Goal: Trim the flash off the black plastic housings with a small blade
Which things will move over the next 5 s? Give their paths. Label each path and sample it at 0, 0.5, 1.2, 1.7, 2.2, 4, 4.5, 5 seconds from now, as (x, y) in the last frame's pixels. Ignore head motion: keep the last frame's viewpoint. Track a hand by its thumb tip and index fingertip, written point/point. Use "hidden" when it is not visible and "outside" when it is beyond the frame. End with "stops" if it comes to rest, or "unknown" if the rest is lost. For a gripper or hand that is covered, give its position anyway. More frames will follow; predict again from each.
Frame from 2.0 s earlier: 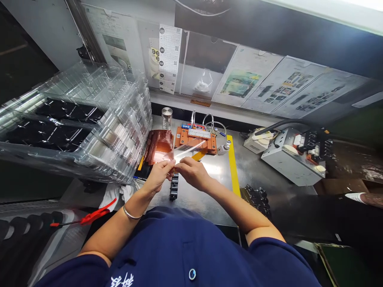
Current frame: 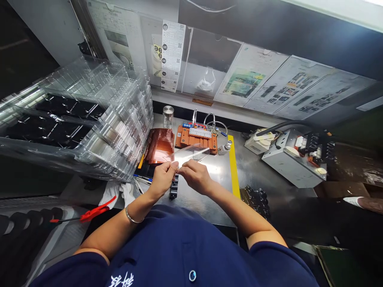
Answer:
amber film strip: (194, 160) (181, 167) (188, 154) (207, 153) (220, 161) (202, 133) stops
clear backing strip: (193, 155) (186, 160) (178, 151) (174, 146) hidden hidden hidden hidden
black plastic housing: (174, 187) (174, 187) (174, 187) (174, 187) (174, 187) (174, 187) (174, 187) (191, 162)
left hand: (181, 161)/(175, 174) (178, 158)/(172, 167) (186, 166)/(181, 169) (164, 154)/(162, 161) unknown
right hand: (181, 169)/(177, 173) (184, 169)/(182, 173) (183, 171)/(184, 171) (223, 151)/(221, 156) (225, 162)/(222, 164) (210, 137)/(214, 139) (197, 149)/(199, 151) (195, 162)/(194, 159)

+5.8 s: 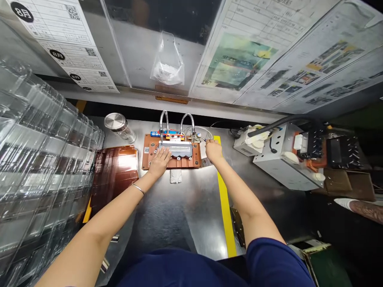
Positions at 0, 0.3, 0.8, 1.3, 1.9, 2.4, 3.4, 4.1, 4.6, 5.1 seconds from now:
black plastic housing: (176, 150) (176, 151) (175, 159) (167, 214) (103, 259) outside hidden hidden hidden hidden
left hand: (170, 158)/(173, 153) (171, 157)/(173, 153) (164, 165)/(158, 158) (137, 257)/(150, 261) outside outside (116, 255)/(122, 253) (233, 281)/(238, 265) (213, 280)/(213, 257) (187, 283)/(187, 259)
right hand: (209, 145)/(207, 142) (214, 139)/(209, 138) (188, 168)/(190, 153) (159, 253)/(153, 244) (141, 282)/(142, 265) (122, 258)/(119, 247) (135, 259)/(136, 239) (285, 282)/(280, 279) unknown

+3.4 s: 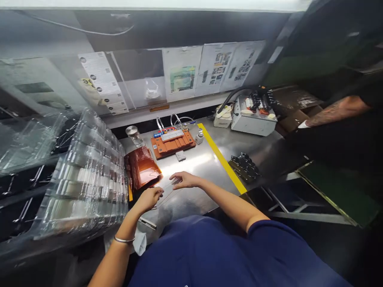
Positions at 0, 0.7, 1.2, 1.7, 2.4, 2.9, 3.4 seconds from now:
white glove: (139, 242) (139, 242) (139, 242) (139, 242) (139, 242) (139, 242) (133, 229)
left hand: (160, 191)/(163, 193) (247, 201)/(248, 193) (234, 208)/(230, 198) (215, 212)/(211, 202) (177, 217)/(178, 213) (178, 232)/(177, 229) (135, 223)/(132, 227)
right hand: (172, 190)/(169, 184) (287, 193)/(284, 194) unknown

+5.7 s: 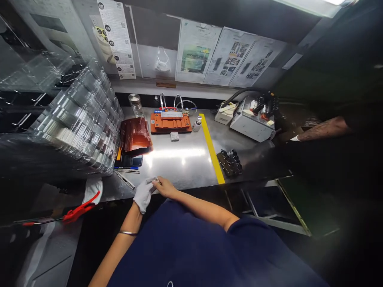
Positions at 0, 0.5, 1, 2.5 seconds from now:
white glove: (144, 193) (143, 193) (118, 185) (104, 188)
blue pen: (129, 168) (129, 168) hidden (163, 173)
left hand: (157, 181)/(154, 179) (143, 194)/(144, 189) unknown
right hand: (153, 182)/(153, 179) (157, 167)/(157, 175) (128, 178)/(129, 178) (158, 178)/(159, 183)

